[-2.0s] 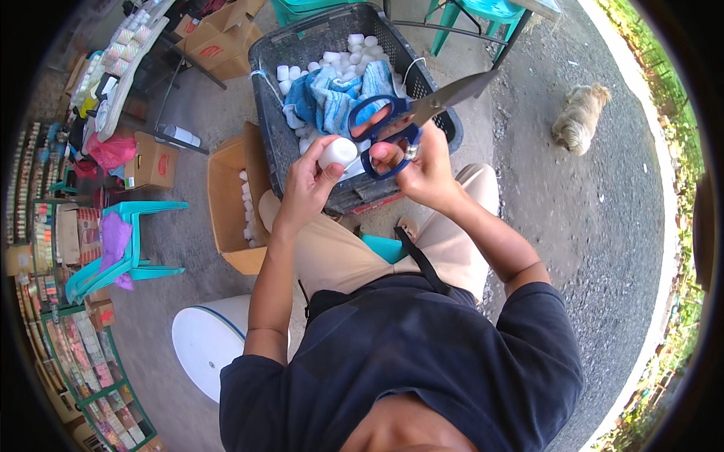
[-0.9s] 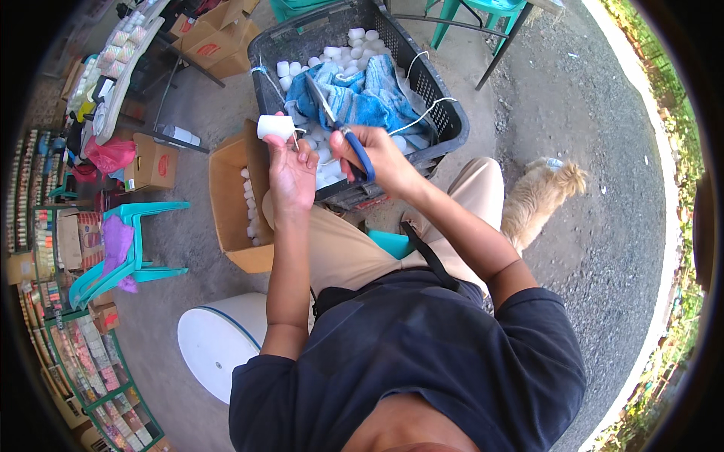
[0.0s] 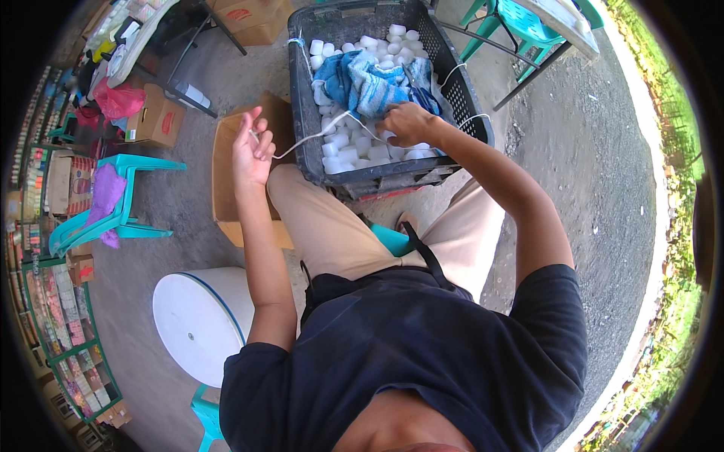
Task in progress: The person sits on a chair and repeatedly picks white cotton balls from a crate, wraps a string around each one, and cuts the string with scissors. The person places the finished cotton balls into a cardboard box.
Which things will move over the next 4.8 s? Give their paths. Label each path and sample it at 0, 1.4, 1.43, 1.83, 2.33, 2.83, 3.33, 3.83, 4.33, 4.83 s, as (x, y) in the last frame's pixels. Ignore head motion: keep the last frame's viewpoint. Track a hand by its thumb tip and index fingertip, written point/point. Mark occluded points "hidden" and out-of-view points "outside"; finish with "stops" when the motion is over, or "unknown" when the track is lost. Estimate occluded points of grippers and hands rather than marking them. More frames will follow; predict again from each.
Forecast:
blue and white towel: (368, 82) (394, 82) (393, 83) (397, 79) (392, 76) (395, 80) (410, 81) stops
white cylindrical piece with string: hidden (356, 77) (355, 77) (359, 70) (355, 68) (355, 73) (345, 70) (338, 89) (357, 102) (352, 104)
left hand: (248, 118)/(262, 112) (368, 84)/(351, 71) (368, 85)/(352, 71) (352, 70)/(346, 67) (338, 62)/(351, 83) (338, 62)/(355, 78) (328, 67)/(357, 70) (323, 86)/(337, 88) (331, 93)/(353, 95) (345, 101)/(346, 93)
right hand: (393, 143)/(384, 134) (369, 71)/(358, 67) (368, 68)/(357, 66) (373, 56)/(363, 55) (357, 60)/(363, 68) (351, 68)/(361, 70) (351, 87)/(364, 86) (390, 95)/(390, 95) (389, 109)/(385, 103) (385, 116)/(393, 98)

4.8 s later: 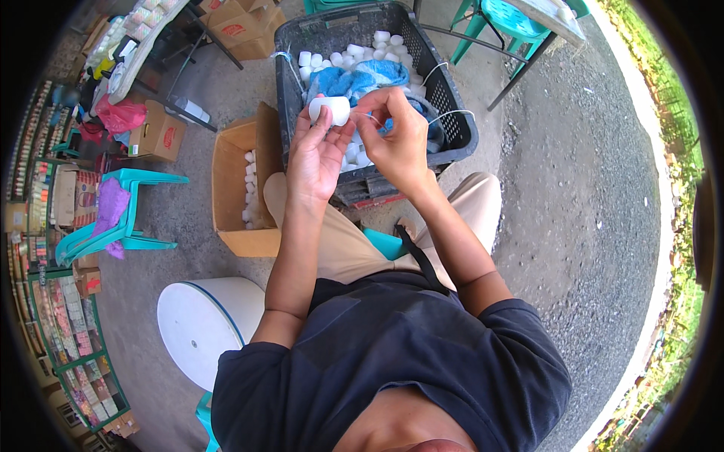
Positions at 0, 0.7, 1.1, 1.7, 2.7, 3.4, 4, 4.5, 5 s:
white cylindrical piece with string: (329, 111) (322, 110) (348, 134) (352, 142) (362, 149) (365, 154) (367, 158) (361, 157) (296, 115)
left hand: (321, 108)/(325, 101) (321, 113)/(313, 101) (345, 136)/(351, 116) (347, 116)/(356, 118) (361, 123)/(355, 120) (367, 134)/(358, 131) (368, 135)/(367, 134) (344, 119)/(358, 122) (288, 114)/(302, 97)
right hand: (361, 119)/(366, 102) (360, 123)/(360, 116) (373, 110)/(360, 99) (368, 127)/(374, 122) (369, 128)/(368, 124) (371, 132)/(371, 131) (373, 135)/(392, 130) (381, 129)/(388, 125) (358, 155)/(359, 153)

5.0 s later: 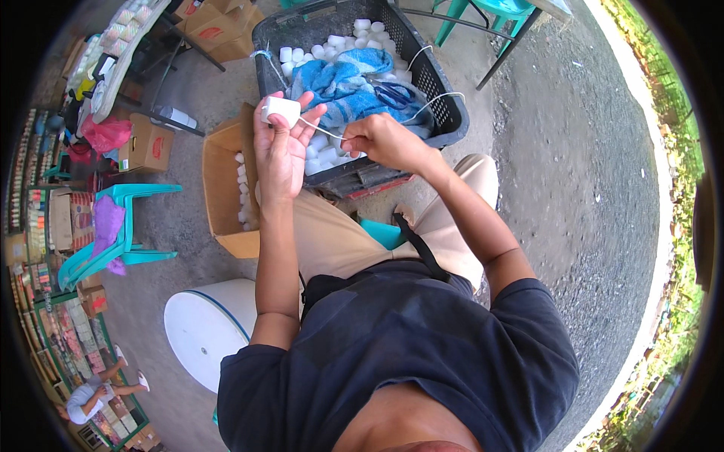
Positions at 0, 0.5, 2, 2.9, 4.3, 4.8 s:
blue-handled scissors: (391, 92) (396, 93) (432, 82) (380, 105) (321, 150) (374, 80)
white cylindrical piece with string: (281, 112) (308, 123) (337, 132) (332, 135) (261, 103) (215, 143)
left hand: (272, 113)/(285, 94) (319, 128)/(316, 113) (339, 133)/(347, 122) (350, 136)/(352, 125) (246, 114)/(258, 88) (210, 142)/(215, 133)
right hand: (348, 146)/(349, 145) (388, 92)/(390, 99) (387, 115)/(390, 86) (372, 123)/(379, 96) (345, 139)/(313, 180) (359, 80)/(377, 94)

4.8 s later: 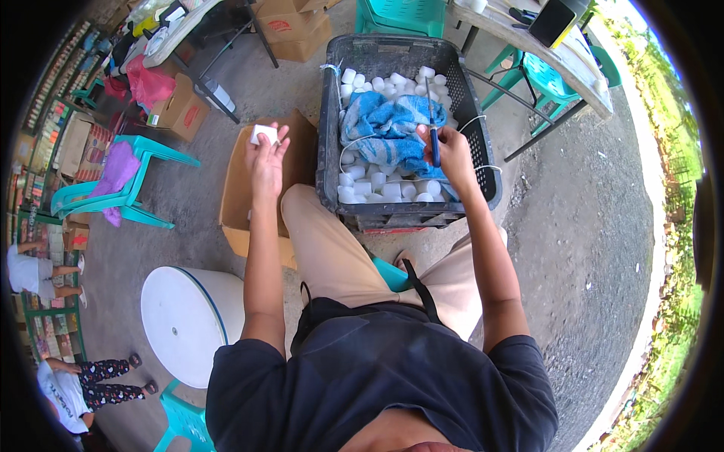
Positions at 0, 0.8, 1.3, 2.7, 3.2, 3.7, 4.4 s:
blue-handled scissors: (433, 133) (443, 156) (443, 156) (443, 156) (443, 156) hidden hidden
blue and white towel: (390, 131) (401, 121) (426, 116) (445, 116) (436, 116) (441, 117) (431, 119)
white cylindrical piece with string: hidden hidden hidden (385, 117) (388, 108) (412, 76) (417, 75)
left hand: (260, 133)/(266, 125) (335, 70)/(331, 66) (371, 116)/(357, 100) (380, 123)/(380, 109) (392, 108)/(383, 98) (420, 88)/(410, 61) (429, 80)/(420, 65)
right hand: (421, 129)/(430, 146) (451, 80)/(446, 78) (459, 76)/(457, 72) (490, 78)/(465, 72) (446, 87)/(442, 81) (440, 96)/(437, 82) (428, 89)/(415, 79)

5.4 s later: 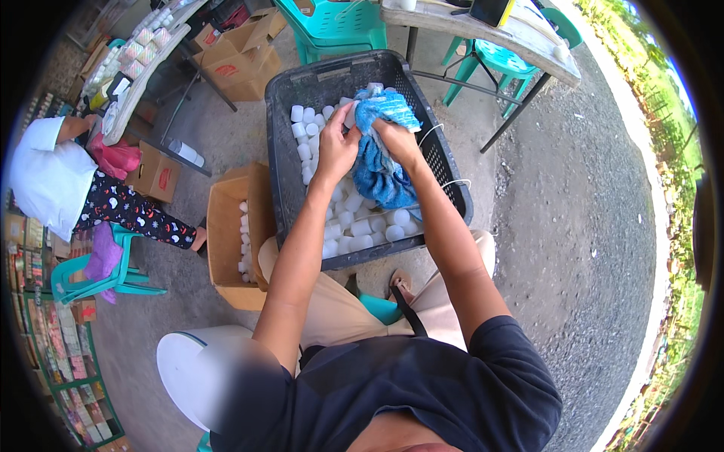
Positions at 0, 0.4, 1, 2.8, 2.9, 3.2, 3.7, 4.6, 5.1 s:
blue and white towel: (385, 145) (390, 146) (393, 145) (372, 171) (370, 171) (388, 168) stops
white cylindrical piece with string: (351, 114) (352, 108) (348, 115) (345, 179) (344, 180) (344, 137) (347, 164) (336, 195) (323, 197)
left hand: (364, 122)/(355, 103) (355, 112)/(354, 99) (354, 120)/(352, 112) (349, 187)/(345, 173) (348, 188)/(344, 175) (342, 142)/(347, 129) (348, 178)/(349, 144) (355, 210)/(342, 173) (348, 213)/(331, 175)
right hand: (371, 116)/(365, 112) (371, 118)/(366, 112) (371, 116)/(366, 107) (395, 133)/(399, 132) (399, 131)/(400, 130) (430, 146)/(419, 136) (373, 129)/(363, 125) (375, 191)/(371, 172) (375, 199)/(377, 186)

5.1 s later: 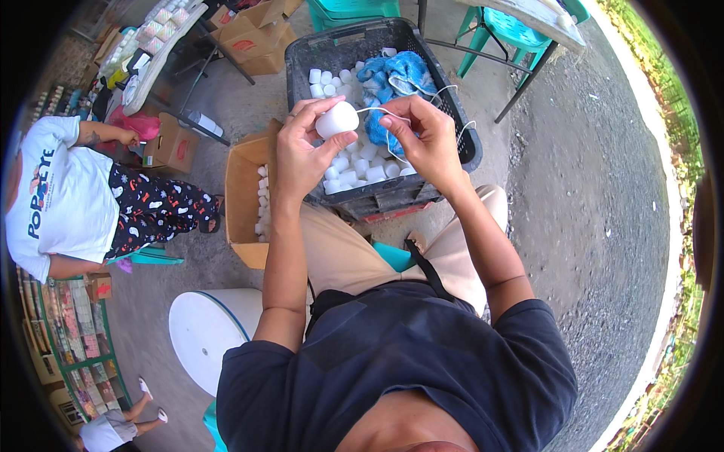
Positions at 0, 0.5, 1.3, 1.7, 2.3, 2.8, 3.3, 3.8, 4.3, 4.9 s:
white cylindrical piece with string: (336, 121) (342, 123) (361, 153) (360, 168) (358, 156) (354, 153) (351, 154) (365, 161) (368, 167) (373, 169)
left hand: (358, 135)/(344, 102) (353, 134)/(327, 108) (360, 140)/(364, 136) (367, 137)/(370, 142) (369, 138)/(367, 141) (373, 139)/(365, 136) (372, 140)/(365, 136) (380, 146)/(378, 142) (382, 149)/(378, 147) (369, 137)/(375, 138)
right hand: (384, 123)/(385, 112) (381, 131)/(380, 123) (389, 127)/(393, 125) (386, 142)/(384, 138) (378, 138)/(378, 135) (382, 136)/(378, 139) (381, 144)/(380, 144) (386, 147)/(390, 146) (390, 143)/(394, 143) (383, 152)/(389, 148)

